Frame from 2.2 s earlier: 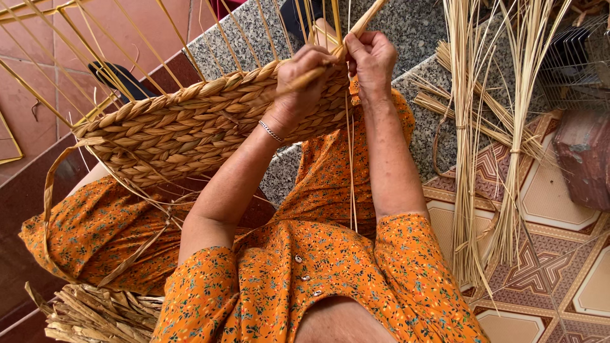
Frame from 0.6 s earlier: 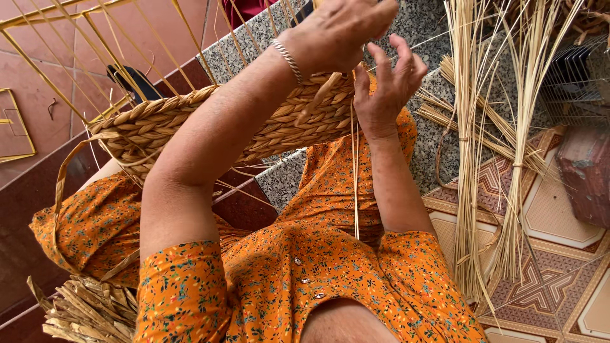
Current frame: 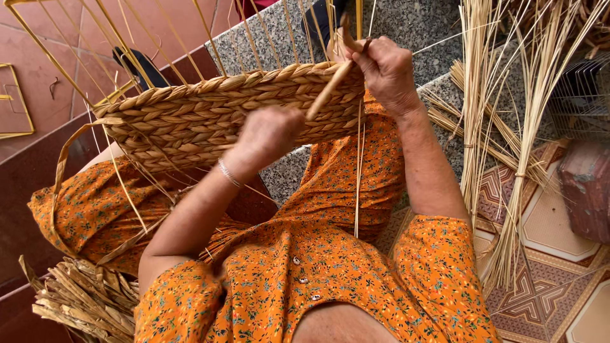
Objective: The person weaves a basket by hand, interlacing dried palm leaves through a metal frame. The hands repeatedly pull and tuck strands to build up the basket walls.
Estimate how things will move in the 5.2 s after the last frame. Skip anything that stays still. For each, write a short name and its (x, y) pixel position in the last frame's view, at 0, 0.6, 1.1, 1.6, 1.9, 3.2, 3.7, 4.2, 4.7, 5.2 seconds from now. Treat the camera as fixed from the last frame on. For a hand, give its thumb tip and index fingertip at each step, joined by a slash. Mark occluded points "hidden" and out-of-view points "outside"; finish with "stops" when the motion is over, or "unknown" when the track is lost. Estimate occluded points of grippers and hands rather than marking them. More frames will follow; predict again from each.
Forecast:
woven basket on a yellow metal frame: (229, 112) (234, 105) (225, 112) (228, 110) (226, 112) (283, 112) (272, 108) (302, 90) (239, 108) (240, 104)
shorter dried palm leaf strand: (329, 88) (384, 20) (329, 119) (328, 119) (324, 115) (361, 124) (347, 128) (380, 109) (337, 117) (343, 110)
long dried palm leaf strand: hidden hidden hidden hidden hidden hidden (145, 250) (162, 211) (194, 136) (217, 128)
thin pale reed strip: hidden hidden hidden hidden hidden (374, 48) (362, 48) outside (392, 11) (504, 93)
left hand: (296, 116)/(293, 122) (359, 31)/(349, 27) (310, 57)/(310, 41) (333, 59)/(329, 42) (333, 63)/(323, 62) unknown
right hand: (352, 54)/(349, 47) (374, 44)/(371, 46) (342, 54)/(342, 52) (355, 37)/(356, 33) (352, 39)/(356, 34) (358, 68)/(374, 62) (346, 67)/(363, 58) (409, 43)/(420, 28) (374, 39)/(378, 41) (373, 50)/(378, 47)

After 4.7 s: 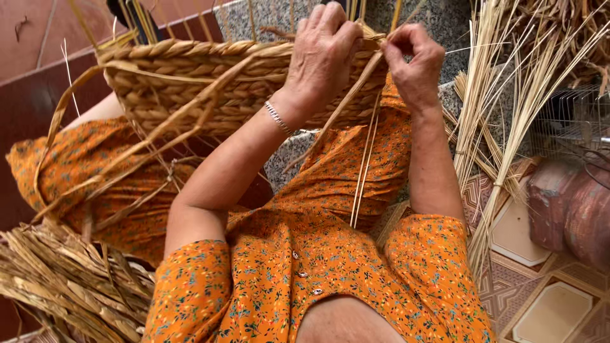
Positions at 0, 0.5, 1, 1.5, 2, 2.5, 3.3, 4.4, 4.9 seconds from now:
shorter dried palm leaf strand: (338, 110) (347, 104) (317, 114) (346, 14) (299, 11) (328, 84) (315, 66) (326, 77) (314, 85)
long dried palm leaf strand: (195, 105) (218, 101) (213, 118) (191, 143) (274, 145) (285, 128) outside (230, 4) (167, 28)
thin pale reed strip: (412, 14) (501, 113) hidden hidden hidden hidden hidden (229, 18) (285, 39)
left hand: (363, 39)/(358, 34) (387, 49)/(377, 41) (351, 82)/(362, 65) (360, 22)/(351, 14) (347, 54)/(353, 39) (308, 56)/(306, 54) unknown
right hand: (389, 39)/(393, 41) (388, 50)/(394, 47) (378, 28)/(373, 24) (374, 45)/(372, 40) (361, 40)/(360, 43) (365, 29)/(369, 32) (353, 43)/(353, 39) (346, 47)/(344, 48) (324, 53)/(328, 32)

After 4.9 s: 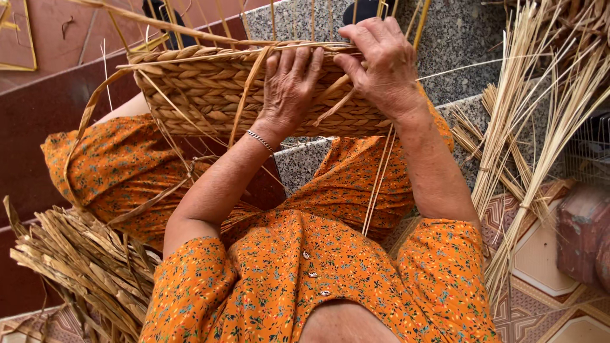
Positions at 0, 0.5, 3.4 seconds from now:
woven basket on a yellow metal frame: (262, 88) (265, 90) (292, 76)
shorter dried palm leaf strand: (332, 91) (337, 85) (355, 70)
long dried palm leaf strand: (191, 31) (236, 23) (289, 15)
thin pale reed strip: (305, 45) (315, 24) outside
left hand: (317, 76)/(318, 49) (286, 72)/(294, 44) (188, 85)/(183, 75)
right hand: (344, 60)/(348, 39) (425, 5)/(419, 0) outside

